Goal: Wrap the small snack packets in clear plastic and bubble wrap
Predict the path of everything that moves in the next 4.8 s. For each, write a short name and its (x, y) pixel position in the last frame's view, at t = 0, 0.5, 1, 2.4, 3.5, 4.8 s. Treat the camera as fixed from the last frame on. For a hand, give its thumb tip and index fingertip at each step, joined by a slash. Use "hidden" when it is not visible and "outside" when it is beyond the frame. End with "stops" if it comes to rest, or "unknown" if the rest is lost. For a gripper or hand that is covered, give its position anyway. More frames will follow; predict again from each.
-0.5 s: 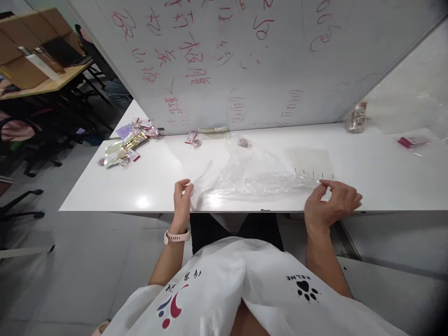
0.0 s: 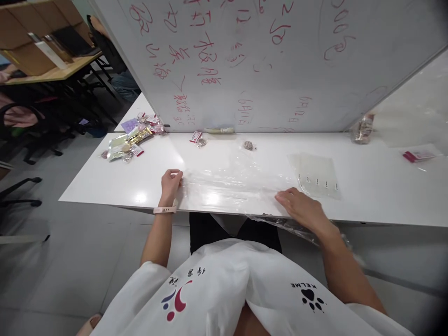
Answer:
clear plastic film sheet: (234, 189) (240, 177) (240, 177) (253, 183) (250, 179) (259, 173)
round brown wrapped snack: (249, 146) (248, 144) (264, 121) (250, 189) (247, 185) (248, 176)
small clear-wrapped snack: (202, 143) (201, 136) (199, 124) (234, 193) (235, 185) hidden
left hand: (182, 170)/(180, 171) (205, 145)/(208, 141) (202, 135)/(204, 129) (216, 183)/(223, 188) (234, 187)/(233, 177) (246, 178)/(248, 169)
right hand: (277, 197)/(276, 197) (248, 147)/(248, 140) (261, 127)/(263, 135) (284, 198)/(279, 194) (253, 182)/(253, 177) (246, 186)/(240, 180)

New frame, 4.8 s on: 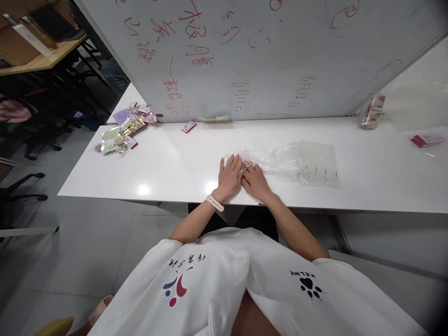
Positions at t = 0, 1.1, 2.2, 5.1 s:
clear plastic film sheet: (255, 163) (240, 162) (238, 156) (363, 114)
ribbed bubble wrap sheet: (316, 162) (316, 162) (316, 162) (238, 173)
left hand: (242, 169)/(244, 159) (238, 164)/(237, 161) (236, 163)/(237, 147) (238, 175)/(236, 174)
right hand: (242, 178)/(237, 172) (243, 164)/(240, 161) (237, 166)/(234, 148) unknown

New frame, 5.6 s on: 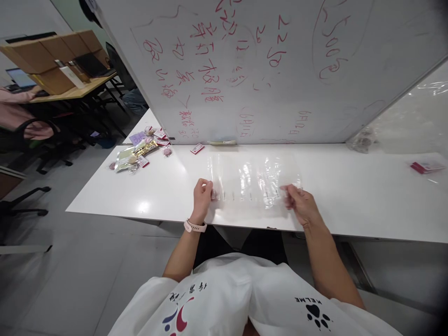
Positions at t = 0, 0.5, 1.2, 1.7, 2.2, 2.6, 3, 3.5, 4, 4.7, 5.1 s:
ribbed bubble wrap sheet: (252, 183) (258, 189) (258, 189) (258, 189) (258, 189) (258, 189) (258, 189) (258, 189) (262, 196) (239, 191) (236, 193)
round pink wrapped snack: (167, 152) (167, 152) (167, 152) (167, 152) (177, 146) (240, 175) (251, 199) (256, 200) (256, 199) hidden hidden
red and white packet: (143, 162) (143, 162) (147, 164) (165, 164) stops
left hand: (214, 181)/(210, 188) (190, 167)/(182, 156) (147, 165)/(143, 160) (158, 158)/(157, 151) (177, 153)/(179, 148) (234, 181)/(242, 173) (254, 209)/(254, 192) (255, 205)/(263, 196) (254, 204)/(258, 196) (251, 204)/(249, 205) (219, 193)/(218, 190)
right hand: (287, 185)/(280, 190) (257, 192)/(256, 184) (247, 194)/(245, 186) (246, 195)/(244, 186) (246, 194)/(244, 186) (248, 195)/(246, 186) (269, 206)/(263, 199) (293, 201)/(297, 193) (298, 191)/(297, 197) (252, 196)/(245, 199) (253, 204)/(244, 208)

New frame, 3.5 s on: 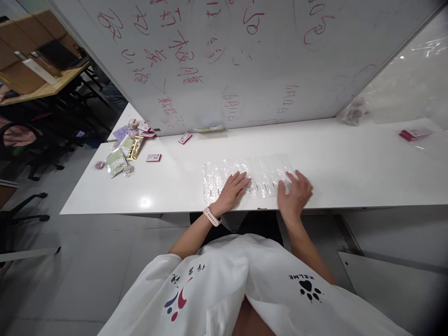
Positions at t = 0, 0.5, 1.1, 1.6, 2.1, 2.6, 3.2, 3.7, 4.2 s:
ribbed bubble wrap sheet: (250, 179) (253, 180) (230, 177) (228, 180) (229, 179) (245, 176) (256, 177) (251, 176) (253, 168)
left hand: (245, 189)/(252, 179) (244, 188)/(247, 180) (241, 189)/(240, 190) (209, 181)/(208, 178) (221, 184)/(216, 183) (241, 174)/(244, 180) (250, 191)/(259, 184) (230, 185)/(247, 176) unknown
right hand: (282, 181)/(285, 173) (285, 171)/(286, 177) (240, 181)/(234, 184) (243, 188)/(235, 193) (240, 190)/(235, 193) (242, 189)/(241, 180) (264, 177)/(259, 169) (248, 209)/(244, 174) (253, 174)/(253, 173)

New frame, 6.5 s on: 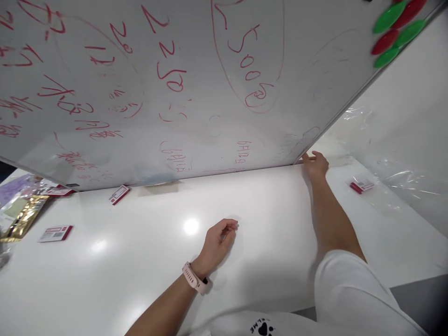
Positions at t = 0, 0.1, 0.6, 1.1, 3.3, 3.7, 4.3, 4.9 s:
large clear plastic film sheet: (374, 159) (374, 159) (374, 159) (374, 149) (294, 220) (290, 235) (221, 293) (269, 273)
left hand: (234, 231)/(238, 225) (234, 231)/(238, 226) (234, 231)/(238, 227) (238, 229)/(240, 229) (268, 253)/(270, 226) (267, 260)/(266, 235) (212, 291)/(214, 271) (181, 246)/(185, 246)
right hand: (310, 155)/(318, 153) (316, 155)/(333, 149) (318, 129)/(331, 118) (317, 148)/(321, 148) (327, 159)/(326, 161) (304, 202)/(304, 202) (267, 235)/(273, 205) (247, 276)/(242, 257)

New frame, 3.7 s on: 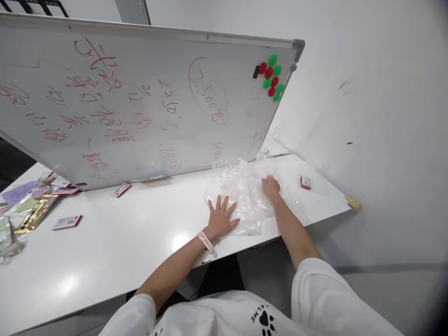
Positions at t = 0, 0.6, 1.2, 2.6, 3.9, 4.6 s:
large clear plastic film sheet: (245, 191) (208, 210) (233, 202) (175, 227) (203, 209) (203, 209)
left hand: (239, 220)/(237, 204) (201, 239)/(202, 228) (178, 210)/(181, 210) (42, 248)/(36, 255) (91, 219)/(84, 211) (119, 188)/(112, 190)
right hand: (262, 182)/(264, 184) (235, 198)/(237, 179) (227, 234)/(222, 223) (191, 207)/(197, 207) (171, 234)/(168, 223) (173, 231)/(169, 222)

